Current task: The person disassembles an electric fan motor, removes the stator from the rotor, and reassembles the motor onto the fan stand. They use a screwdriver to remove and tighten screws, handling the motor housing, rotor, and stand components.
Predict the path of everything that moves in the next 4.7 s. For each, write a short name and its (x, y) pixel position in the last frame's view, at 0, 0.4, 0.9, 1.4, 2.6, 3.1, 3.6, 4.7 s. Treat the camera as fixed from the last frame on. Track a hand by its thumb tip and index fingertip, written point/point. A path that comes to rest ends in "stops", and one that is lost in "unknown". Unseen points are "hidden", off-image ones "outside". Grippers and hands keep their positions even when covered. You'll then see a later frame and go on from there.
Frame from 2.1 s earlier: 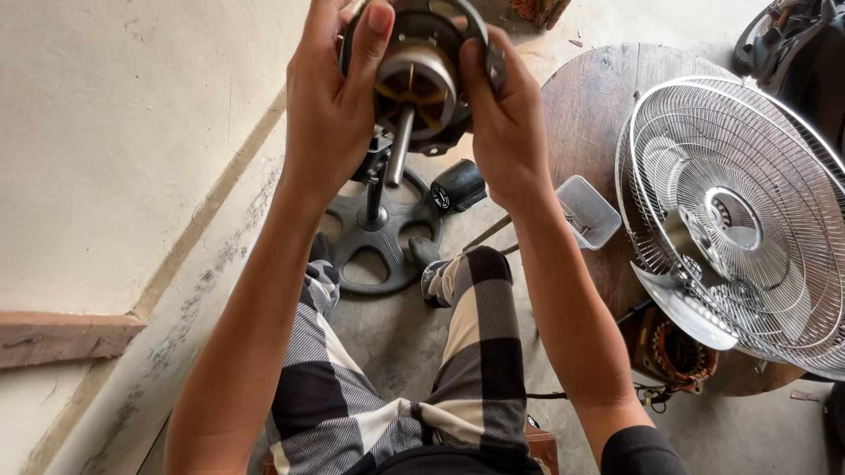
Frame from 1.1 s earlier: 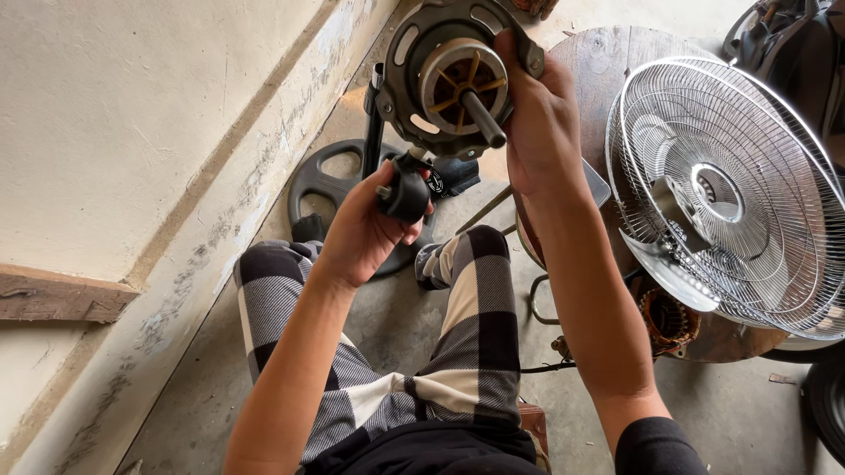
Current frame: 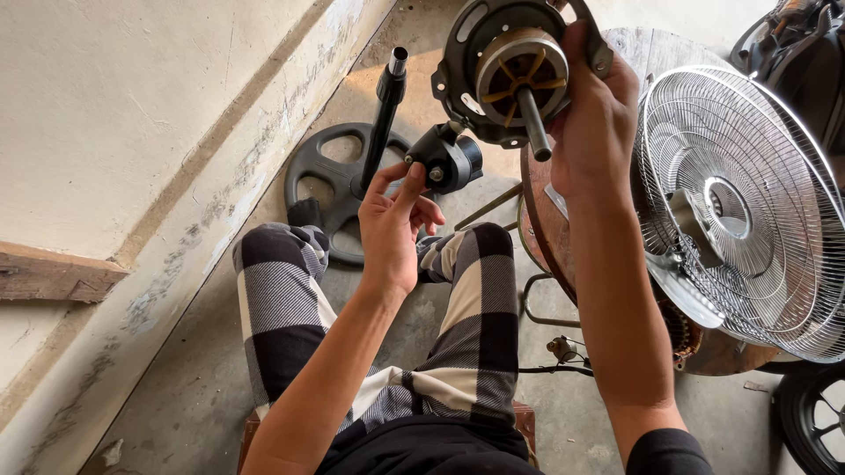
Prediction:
fan motor housing with rotor and neck joint: (515, 69) (500, 67) (527, 69) (522, 83) (494, 127) (470, 144) (448, 136) (459, 144)
left hand: (415, 173)/(422, 170) (403, 159)/(415, 174) (408, 167)/(418, 177) (408, 172)/(433, 187) (412, 175)/(440, 167) (443, 191)/(462, 194) (407, 186)/(433, 181) (434, 199)/(447, 196)
right hand: (581, 33)/(544, 44) (564, 29)/(527, 37) (590, 40)/(553, 45) (589, 54)/(549, 65) (555, 91)/(529, 102) (526, 108)/(494, 119) (492, 208)/(472, 202) (468, 272)/(474, 245)

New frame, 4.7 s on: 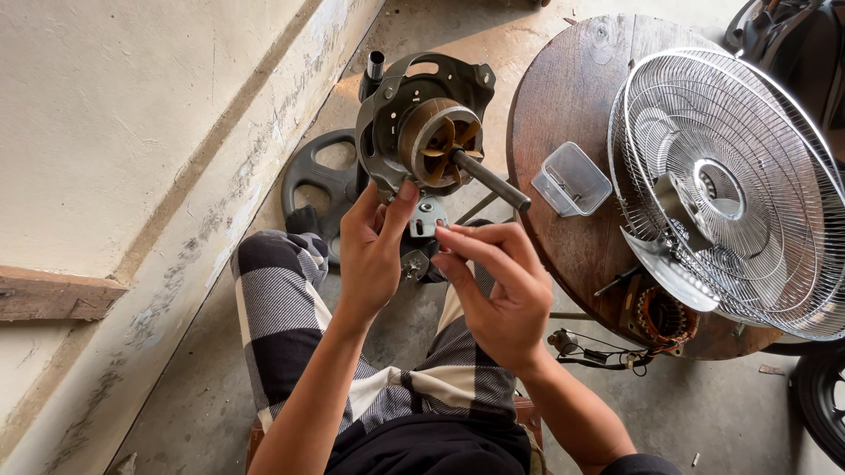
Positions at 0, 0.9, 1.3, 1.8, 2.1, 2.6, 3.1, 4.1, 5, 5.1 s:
fan motor housing with rotor and neck joint: (429, 132) (490, 167) (504, 178) (479, 178) (494, 168) (490, 178) (452, 180) (498, 178) (459, 173) (459, 167)
left hand: (406, 188)/(423, 186) (461, 266)/(444, 184) (415, 208)/(427, 187) (396, 203)/(451, 229) (443, 262)/(425, 227) (390, 204)/(434, 204) (359, 199)/(426, 238) (382, 221)/(424, 240) (459, 287)/(432, 223) (460, 280)/(435, 200)
right hand: (441, 258)/(444, 230) (525, 170)/(519, 165) (533, 188)/(533, 188) (508, 178)/(506, 173) (523, 171)/(516, 163) (521, 177)/(514, 166) (488, 179)/(476, 170) (521, 187)/(523, 175) (501, 174)/(493, 166) (500, 165)/(491, 157)

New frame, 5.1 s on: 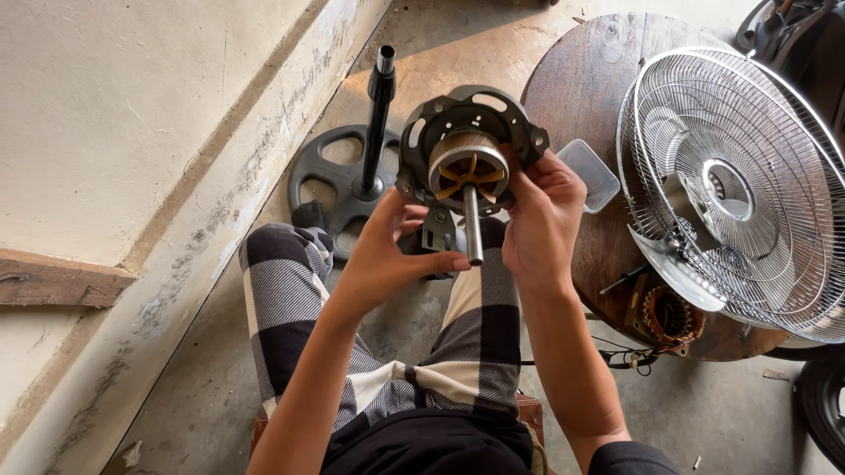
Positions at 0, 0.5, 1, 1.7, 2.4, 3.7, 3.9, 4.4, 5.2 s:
fan motor housing with rotor and neck joint: (469, 156) (470, 88) outside outside outside outside outside outside outside
left hand: (469, 269)/(443, 189) (430, 172)/(430, 145) (383, 39)/(383, 16) (405, 7)/outside (389, 8)/(406, 8) (396, 34)/(402, 29) (404, 48)/(389, 18) (398, 23)/(408, 35) (389, 13)/(404, 20)
right hand: (509, 154)/(501, 146) (504, 94)/(497, 85) outside outside outside outside outside outside outside

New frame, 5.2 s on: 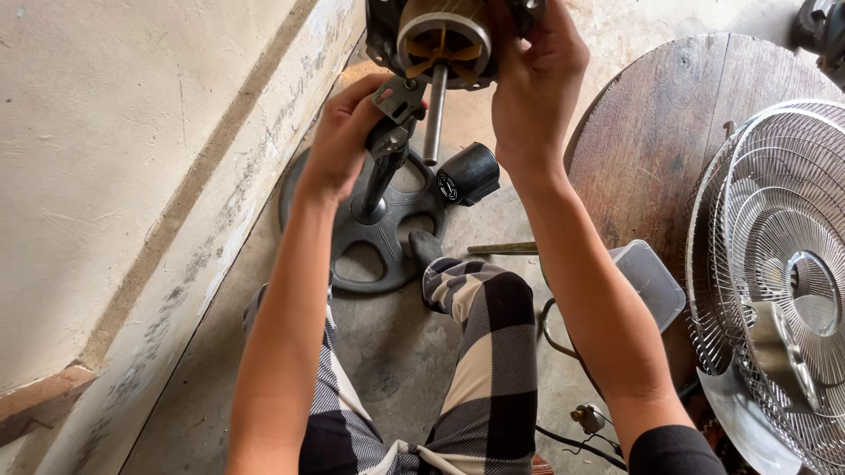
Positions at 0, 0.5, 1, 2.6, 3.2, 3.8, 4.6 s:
fan motor housing with rotor and neck joint: (442, 37) (428, 16) (401, 12) (411, 23) (385, 35) (397, 39) (395, 67)
left hand: (393, 93)/(413, 95) (426, 142)/(404, 91) (402, 35)/outside unknown
right hand: (496, 18)/outside outside outside (432, 118)/(427, 89) (412, 139)/(422, 114) (376, 149)/(410, 144) (404, 162)/(419, 147)

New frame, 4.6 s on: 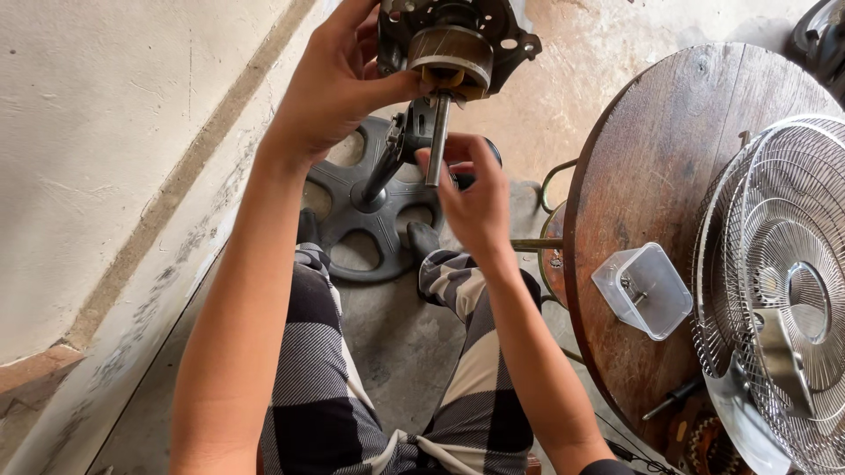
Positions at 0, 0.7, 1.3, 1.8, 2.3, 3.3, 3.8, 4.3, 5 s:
fan motor housing with rotor and neck joint: (452, 47) (458, 61) (456, 63) (461, 68) stops
left hand: (433, 87)/outside (426, 137)/(411, 85) (443, 176)/(418, 102) (410, 155)/(405, 124) (409, 151)/(406, 137) (397, 135)/(396, 128) (398, 134)/(395, 126) (397, 136)/(397, 127) (507, 306)/(500, 306)
right hand: (429, 150)/(444, 136) (504, 106)/(500, 74) (500, 115)/(485, 89) (453, 156)/(445, 140) (453, 151)/(449, 144) (449, 130)/(447, 134) (452, 141)/(447, 135) (453, 147)/(444, 132) (580, 355)/(578, 328)

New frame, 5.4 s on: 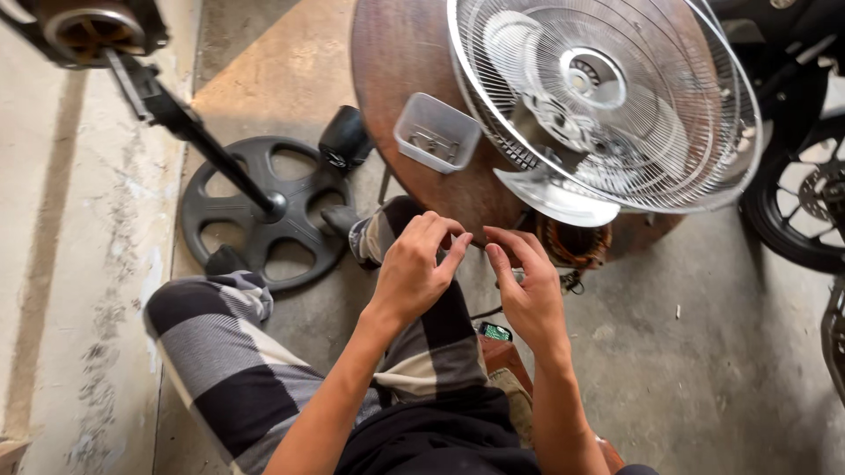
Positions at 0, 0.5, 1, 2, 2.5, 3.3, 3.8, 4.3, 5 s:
black-handled screwdriver: (518, 222) (518, 222) (508, 225) (344, 283) (185, 247) (117, 183) (113, 177) stops
left hand: (467, 238)/(459, 236) (512, 233)/(504, 224) (506, 234)/(501, 230) (306, 312)/(309, 296) (153, 269)/(163, 253) (84, 190)/(82, 176) (79, 180)/(75, 166) stops
right hand: (490, 247)/(487, 229) (533, 252)/(527, 230) (524, 249)/(534, 217) (338, 301)/(333, 278) (202, 230)/(190, 211) (177, 154)/(178, 129) (170, 151)/(176, 121) (170, 150)/(175, 117) (163, 149)/(168, 122)

